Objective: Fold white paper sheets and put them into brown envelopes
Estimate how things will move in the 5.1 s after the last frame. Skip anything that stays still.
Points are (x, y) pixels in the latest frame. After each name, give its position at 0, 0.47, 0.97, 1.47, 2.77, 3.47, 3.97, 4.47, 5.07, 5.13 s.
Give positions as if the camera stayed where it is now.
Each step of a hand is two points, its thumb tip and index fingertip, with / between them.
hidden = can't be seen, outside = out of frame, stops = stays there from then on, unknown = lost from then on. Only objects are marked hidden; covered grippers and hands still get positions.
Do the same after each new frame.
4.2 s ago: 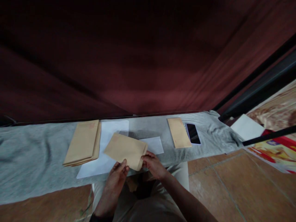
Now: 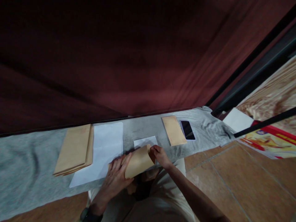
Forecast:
folded white paper sheet: (146, 142) (148, 145) (147, 144) (147, 145) (155, 141) (151, 145) (149, 146) (149, 145) (149, 148) (149, 148)
brown envelope: (132, 165) (122, 157) (124, 156) (125, 157) (123, 156) (124, 155) (126, 156) (129, 157) stops
left hand: (128, 174)/(130, 154) (122, 165)/(122, 149) (122, 164)/(127, 147) (123, 164)/(129, 148) (124, 166)/(121, 146) (123, 165)/(123, 146) (126, 166)/(127, 146) (129, 166)/(129, 147) stops
right hand: (151, 148)/(149, 153) (155, 144)/(157, 140) (155, 146)/(156, 142) (155, 145)/(158, 145) (165, 141)/(165, 141) (158, 144)/(158, 146) (154, 145)/(154, 147) (152, 149)/(153, 152) unknown

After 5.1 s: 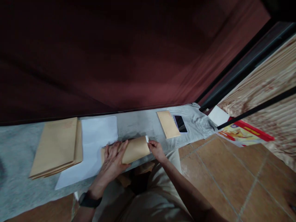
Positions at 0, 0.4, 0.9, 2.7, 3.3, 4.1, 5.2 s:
brown envelope: (126, 152) (127, 153) (129, 152) (140, 134) stops
left hand: (128, 161)/(127, 142) (128, 161)/(127, 143) (129, 161)/(127, 144) (138, 144)/(133, 140) (141, 130)/(141, 122) (144, 140)/(145, 132) (137, 152)/(140, 148)

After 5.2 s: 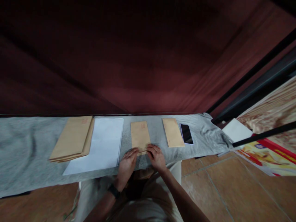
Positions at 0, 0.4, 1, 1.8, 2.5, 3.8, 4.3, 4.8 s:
left hand: (136, 155)/(140, 152) (135, 160)/(140, 153) (135, 164)/(138, 155) (139, 167)/(142, 155) (143, 165)/(145, 153) (136, 165)/(137, 155) (143, 136)/(144, 129) (145, 142)/(149, 135)
right hand: (149, 152)/(146, 149) (139, 167)/(137, 157) (150, 160)/(148, 152) (143, 163)/(140, 154) (151, 160)/(148, 151) (143, 158)/(142, 148) (144, 157)/(143, 147) (144, 157)/(145, 147)

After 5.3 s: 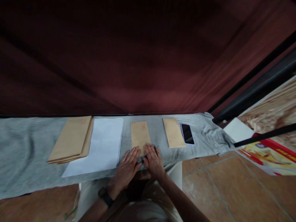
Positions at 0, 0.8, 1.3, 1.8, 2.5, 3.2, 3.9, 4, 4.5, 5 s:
brown envelope: (141, 138) (141, 137) (149, 130) (142, 138) stops
left hand: (140, 164)/(141, 152) (136, 154)/(133, 143) (143, 147)/(140, 141) (134, 153)/(133, 143) (145, 134)/(145, 127) (147, 151)/(150, 142) (145, 170)/(145, 156) (145, 171)/(145, 156) (142, 173)/(142, 156) (139, 172)/(139, 157)
right hand: (145, 158)/(145, 148) (144, 161)/(141, 152) (153, 144)/(150, 147) (148, 154)/(143, 156) (147, 162)/(144, 154) (150, 163)/(145, 154) (144, 165)/(142, 154) (144, 166)/(142, 154) (150, 164)/(148, 154) (146, 164)/(143, 154)

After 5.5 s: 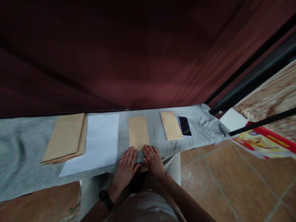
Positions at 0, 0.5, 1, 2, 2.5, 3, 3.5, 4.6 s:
left hand: (139, 164)/(138, 151) (141, 160)/(140, 149) (145, 158)/(144, 147) (146, 159)/(146, 147) (143, 154)/(144, 144) (145, 132)/(146, 123) (145, 136)/(146, 127) (135, 158)/(137, 150)
right hand: (144, 159)/(142, 149) (148, 157)/(146, 147) (145, 150)/(142, 143) (142, 126)/(140, 119) (146, 148)/(143, 140) (147, 153)/(143, 145) (147, 153)/(143, 145) (150, 145)/(148, 144)

